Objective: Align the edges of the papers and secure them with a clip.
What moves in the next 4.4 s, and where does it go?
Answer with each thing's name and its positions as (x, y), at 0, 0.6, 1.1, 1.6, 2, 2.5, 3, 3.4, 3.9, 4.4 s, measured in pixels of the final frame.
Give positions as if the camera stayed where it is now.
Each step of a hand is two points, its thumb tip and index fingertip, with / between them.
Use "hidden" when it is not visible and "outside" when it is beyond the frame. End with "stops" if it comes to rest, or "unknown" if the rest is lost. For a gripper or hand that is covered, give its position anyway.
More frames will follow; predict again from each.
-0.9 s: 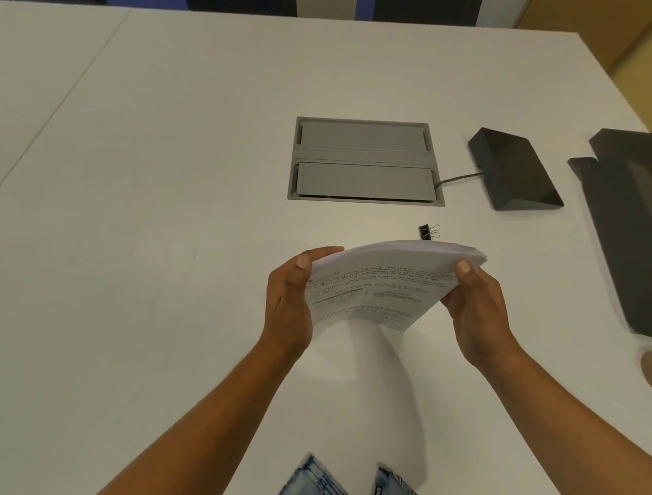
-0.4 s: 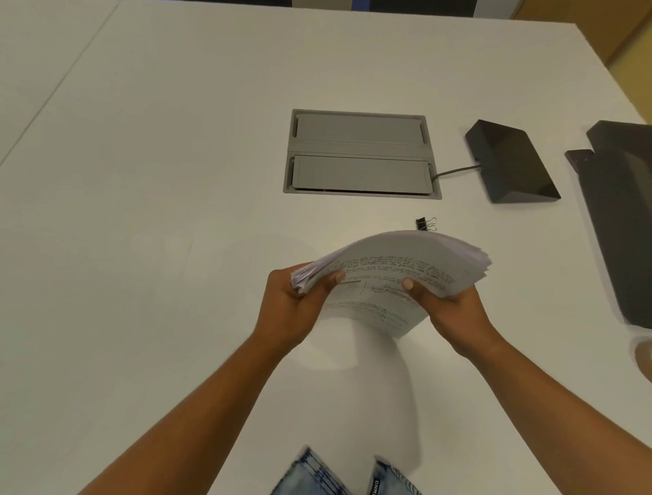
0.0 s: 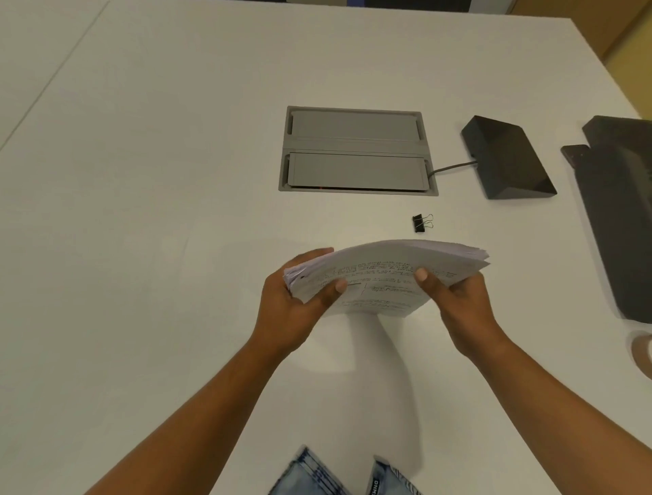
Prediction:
stack of handwritten papers: (381, 276) (381, 273) (377, 259) (371, 260) (362, 291) (345, 300) (344, 300) (342, 304) stops
black binder clip: (420, 223) (420, 223) (420, 223) (419, 222) (419, 222) (418, 222) (400, 215) (350, 236) (334, 254) (331, 238)
left hand: (347, 273)/(338, 245) (346, 279)/(345, 251) (331, 275)/(329, 247) (334, 277)/(338, 261) (319, 240)/(326, 236) (309, 253)/(317, 250) (308, 255)/(315, 249) (305, 257)/(312, 252) (307, 259)/(308, 244) (310, 244)/(313, 242)
right hand: (411, 268)/(413, 248) (405, 285)/(412, 252) (392, 285)/(401, 253) (395, 284)/(393, 268) (389, 309)/(380, 295) (431, 216)/(438, 219) (404, 211)/(405, 212) (358, 241)/(355, 225) (335, 261)/(336, 243) (330, 249)/(335, 237)

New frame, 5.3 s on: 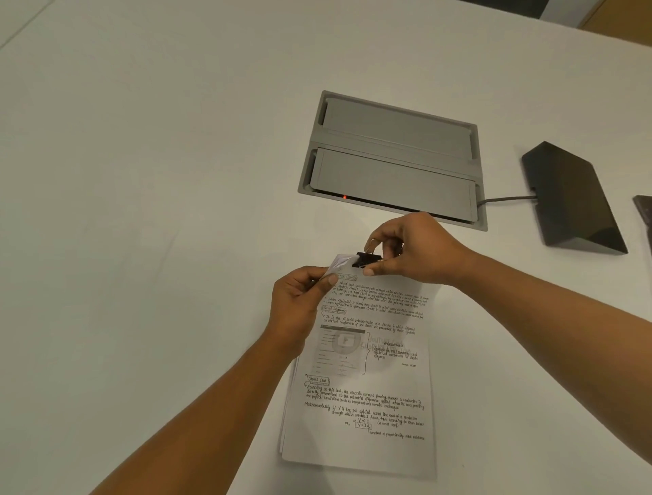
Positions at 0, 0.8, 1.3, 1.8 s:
stack of handwritten papers: (365, 359) (376, 345) (370, 306) (369, 306)
black binder clip: (367, 260) (353, 241) (352, 216) (352, 217)
left hand: (334, 277)/(339, 274) (324, 282)/(330, 281) (313, 297)/(304, 289) (315, 306)/(305, 291)
right hand: (363, 271)/(363, 249) (430, 333)/(421, 324) (421, 301)/(419, 294) (413, 309)/(434, 292)

